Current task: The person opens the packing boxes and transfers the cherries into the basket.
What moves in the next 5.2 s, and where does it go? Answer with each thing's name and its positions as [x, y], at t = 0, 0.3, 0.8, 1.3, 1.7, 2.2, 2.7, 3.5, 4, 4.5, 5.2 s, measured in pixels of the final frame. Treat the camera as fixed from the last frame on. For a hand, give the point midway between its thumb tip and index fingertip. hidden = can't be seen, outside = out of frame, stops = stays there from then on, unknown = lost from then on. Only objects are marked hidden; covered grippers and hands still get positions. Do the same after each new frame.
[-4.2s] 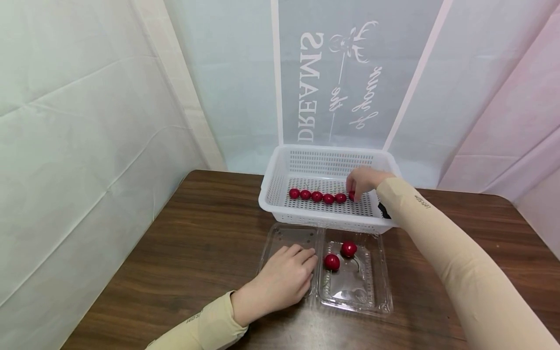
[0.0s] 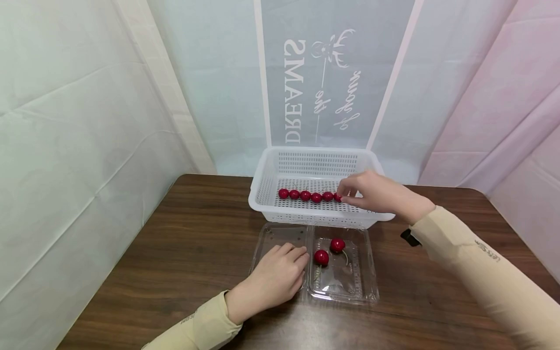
right hand: [346, 201] [347, 206] [347, 219] [346, 228] [345, 235] [342, 243] [344, 246] [344, 246] [342, 251] stops

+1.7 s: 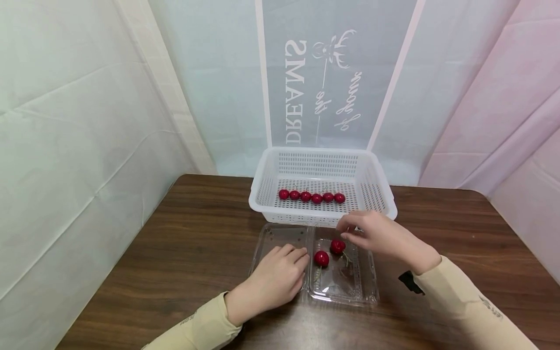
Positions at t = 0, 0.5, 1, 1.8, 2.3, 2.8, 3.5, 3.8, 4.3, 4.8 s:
red cherry: [338, 247] [338, 247] [336, 247] [337, 248] [337, 251] [338, 252] [339, 253] [340, 250] [342, 244] [345, 236]
right hand: [346, 236] [342, 244] [345, 247] [344, 248] [342, 252] [343, 254] [343, 256] [346, 254] [348, 249] [351, 242]

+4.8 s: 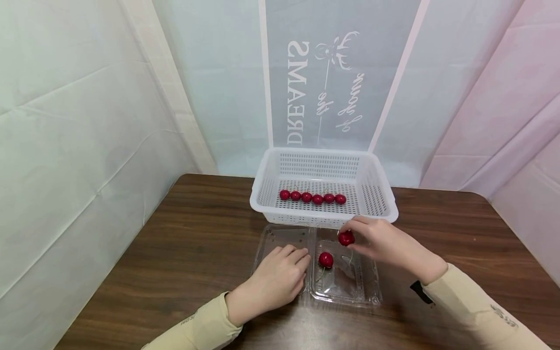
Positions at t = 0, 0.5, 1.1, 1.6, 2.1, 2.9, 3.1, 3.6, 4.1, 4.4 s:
red cherry: [346, 237] [349, 227] [350, 211] [351, 199] [350, 186] [346, 178] [344, 177] [339, 177] stops
right hand: [352, 243] [355, 231] [357, 216] [356, 203] [354, 190] [350, 181] [349, 180] [344, 180] stops

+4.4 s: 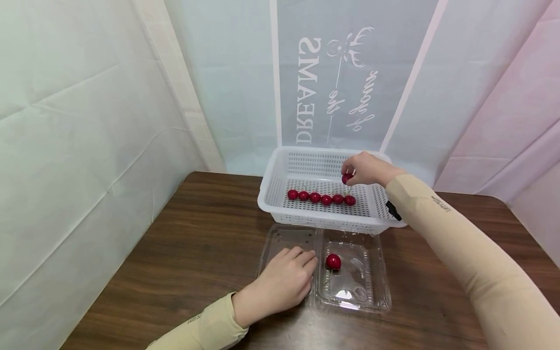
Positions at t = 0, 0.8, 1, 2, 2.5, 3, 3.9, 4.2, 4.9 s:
red cherry: [347, 179] [350, 185] [353, 188] [360, 196] [360, 199] stops
right hand: [352, 180] [356, 187] [360, 189] [368, 198] [367, 200] [366, 201] [365, 196] [366, 191] [369, 188]

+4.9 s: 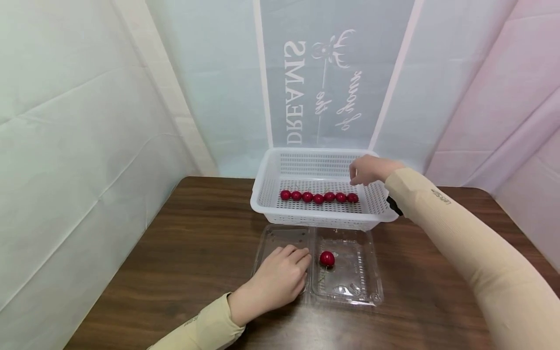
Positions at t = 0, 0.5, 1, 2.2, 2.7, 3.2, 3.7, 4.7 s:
right hand: [359, 184] [360, 183] [365, 191] [354, 222] [349, 234] [345, 242] [340, 249] [331, 262]

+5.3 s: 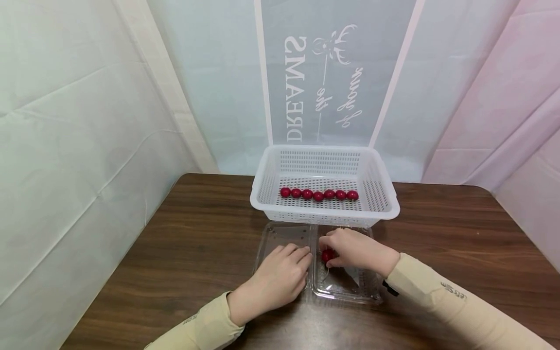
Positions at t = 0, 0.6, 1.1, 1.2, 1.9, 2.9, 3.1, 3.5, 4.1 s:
red cherry: [327, 256] [329, 255] [332, 249] [333, 248] [339, 235] [347, 215] [348, 210] [347, 201] [347, 189]
right hand: [332, 263] [332, 263] [335, 255] [336, 253] [342, 241] [350, 221] [351, 214] [351, 205] [350, 193]

